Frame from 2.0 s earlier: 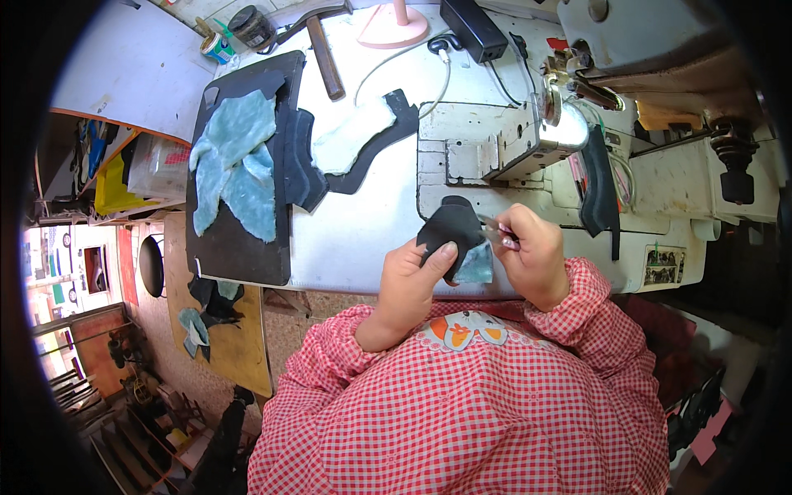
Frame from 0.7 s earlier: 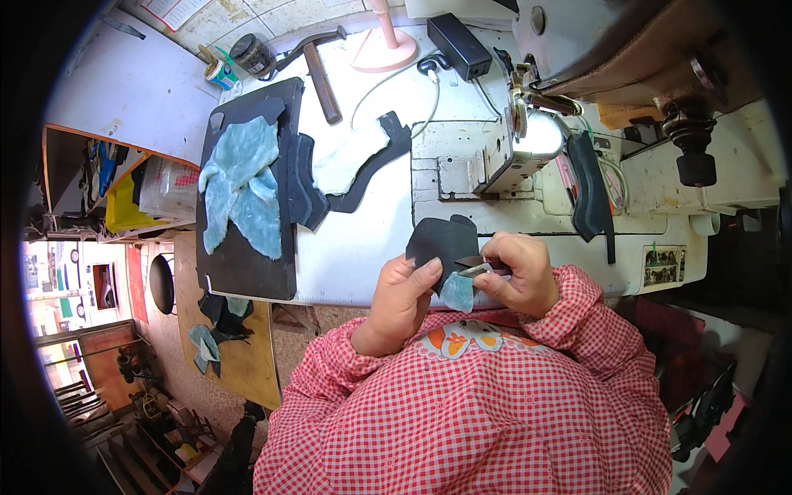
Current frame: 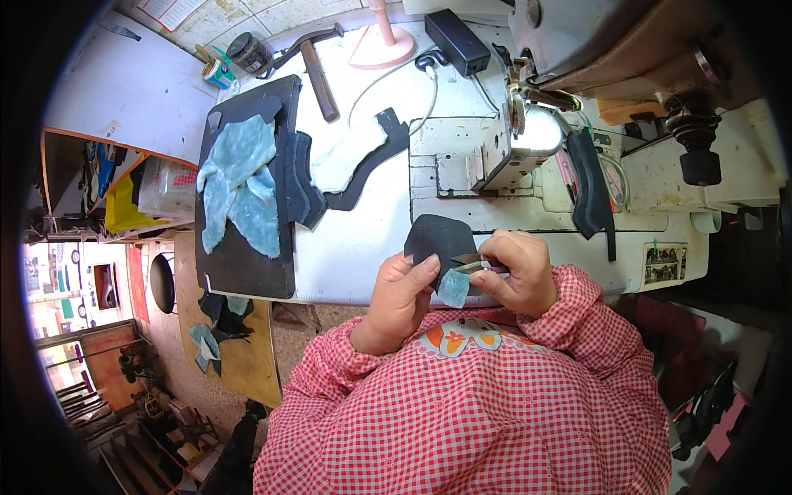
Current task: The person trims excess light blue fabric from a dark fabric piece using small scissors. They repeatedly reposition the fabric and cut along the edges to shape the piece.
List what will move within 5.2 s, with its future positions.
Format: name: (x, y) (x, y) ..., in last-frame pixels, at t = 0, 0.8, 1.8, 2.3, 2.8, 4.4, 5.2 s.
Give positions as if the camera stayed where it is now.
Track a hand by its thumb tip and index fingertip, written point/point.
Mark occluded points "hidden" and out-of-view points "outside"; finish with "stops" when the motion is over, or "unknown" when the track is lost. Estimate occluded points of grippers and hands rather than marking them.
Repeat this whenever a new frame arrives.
dark fabric piece with light blue fleece lining: (443, 250) (435, 238) (439, 227) (454, 236) (462, 241) (445, 255) (436, 250)
small metal scissors: (473, 264) (480, 250) (498, 240) (499, 235) (498, 251) (493, 245) (481, 259)
left hand: (429, 260)/(449, 245) (432, 263)/(434, 239) (446, 274)/(445, 247) (460, 308)/(453, 263) (451, 277)/(448, 255) (427, 250)/(427, 254) (441, 285)/(426, 227)
right hand: (466, 280)/(483, 257) (467, 267)/(486, 250) (509, 248)/(472, 231) (482, 253)/(467, 245) (468, 277)/(456, 252) (475, 280)/(459, 254) (476, 271)/(443, 251)

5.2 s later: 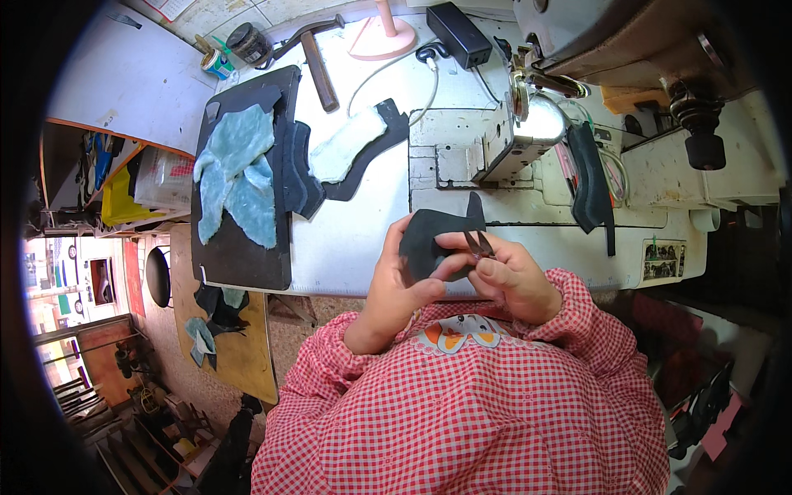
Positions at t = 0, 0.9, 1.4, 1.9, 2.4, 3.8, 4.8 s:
dark fabric piece with light blue fleece lining: (436, 240) (428, 268) (431, 246) (429, 249) (431, 253) (408, 200) (442, 226)
small metal scissors: (481, 250) (470, 248) (477, 244) (466, 251) (461, 246) (502, 234) (444, 250)
left hand: (441, 276)/(426, 217) (417, 261)/(431, 216) (426, 241)/(436, 227) (426, 241)/(424, 221) (430, 240)/(424, 221) (418, 251)/(426, 237) (419, 264)/(418, 253)
right hand: (476, 262)/(443, 242) (474, 265)/(468, 246) (463, 262)/(473, 218) (469, 265)/(470, 230) (460, 266)/(466, 236) (481, 248)/(481, 238) (443, 264)/(448, 242)

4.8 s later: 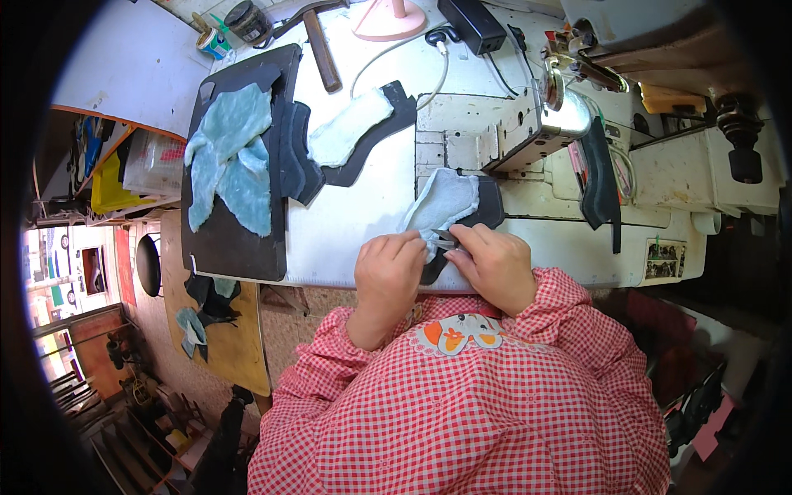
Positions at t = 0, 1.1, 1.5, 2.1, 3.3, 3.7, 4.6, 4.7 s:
left hand: (423, 255)/(423, 244) (425, 240)/(423, 235) (418, 233)/(415, 229) (417, 230)/(413, 228) (410, 222)/(403, 222) (423, 231)/(418, 227) (365, 203)/(356, 201) (380, 226)/(371, 209)
right hand: (449, 256)/(455, 233) (449, 257)/(457, 241) (447, 256)/(456, 245) (445, 247)/(456, 239) (444, 249)/(450, 239) (444, 251)/(450, 239) (454, 251)/(464, 235) (460, 260)/(469, 246)

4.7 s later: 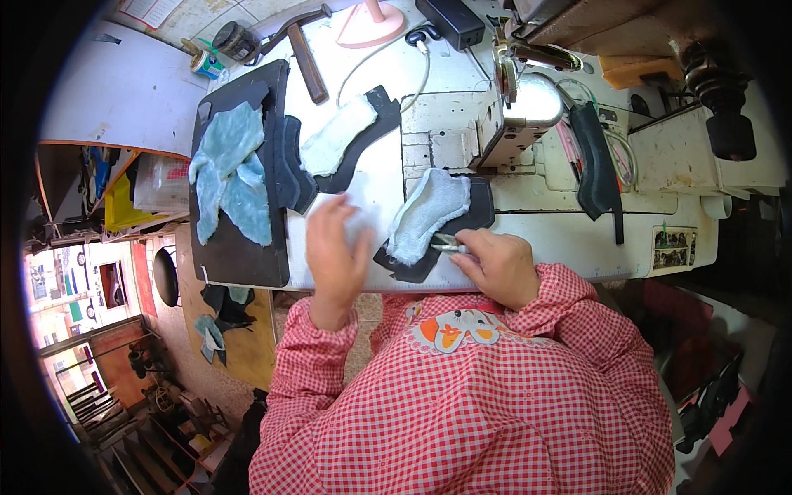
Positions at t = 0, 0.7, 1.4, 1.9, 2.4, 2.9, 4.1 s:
dark fabric piece with light blue fleece lining: (432, 223) (415, 216) (432, 220) (428, 219) (423, 230) (423, 231) (427, 235)
small metal scissors: (452, 244) (444, 258) (445, 261) (439, 262) (448, 249) (441, 244) (439, 252)
left hand: (372, 230)/(361, 215) (417, 257)/(418, 241) (413, 207)/(407, 206) (403, 224)/(402, 221) (409, 280)/(415, 271) (419, 263)/(416, 251) (427, 287)/(430, 274)
right hand: (453, 259)/(462, 244) (449, 271)/(460, 260) (457, 270)/(453, 258) (453, 272)/(453, 259) (452, 263)/(461, 249) (446, 259)/(456, 246) (443, 265)/(453, 253)

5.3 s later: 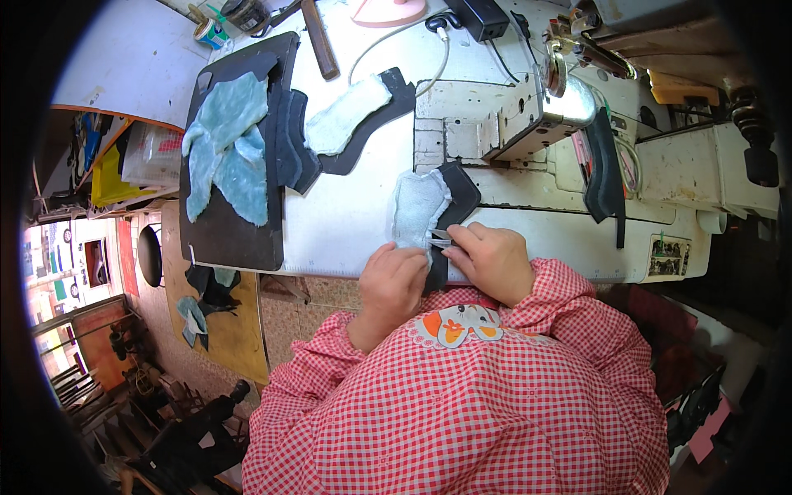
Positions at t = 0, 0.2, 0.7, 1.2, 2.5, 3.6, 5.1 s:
left hand: (426, 266)/(424, 259) (417, 249)/(414, 244) (417, 239)/(413, 240) (414, 242)/(408, 237) (414, 232)/(408, 231) (368, 225)/(354, 201) (424, 258)/(434, 221)
right hand: (447, 254)/(459, 242) (445, 255)/(457, 245) (444, 256)/(452, 241) (442, 256)/(452, 244) (437, 252)/(449, 246) (620, 407)/(590, 393) (458, 262)/(466, 237)

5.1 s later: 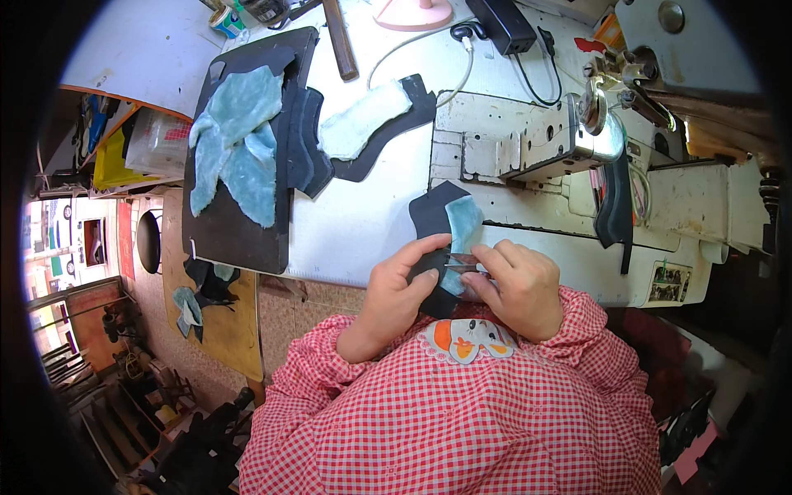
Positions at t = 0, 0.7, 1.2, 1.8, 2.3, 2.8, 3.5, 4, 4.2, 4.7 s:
dark fabric piece with light blue fleece lining: (448, 241) (449, 248) (441, 242) (441, 244) (442, 243) (441, 241) (445, 242) (431, 233) (432, 233) (418, 223)
small metal scissors: (467, 264) (484, 245) (466, 231) (457, 234) (447, 259) (442, 257) (486, 259) (487, 227) (485, 260) (469, 265)
left hand: (433, 274)/(447, 237) (441, 273)/(451, 235) (421, 263)/(424, 238) (415, 250)/(414, 246) (421, 254)/(416, 251) (428, 258)/(425, 255) (409, 293)/(420, 265) (434, 301)/(446, 266) (444, 296)/(453, 260) (436, 249)/(430, 249)
right hand: (468, 279)/(478, 256) (479, 252)/(473, 246) (467, 236)/(456, 231) (458, 246)/(453, 238) (447, 268)/(460, 257) (444, 269)/(458, 264) (466, 268)/(471, 257) (471, 239)/(468, 230) (470, 265)/(472, 250) (464, 267)/(459, 242)

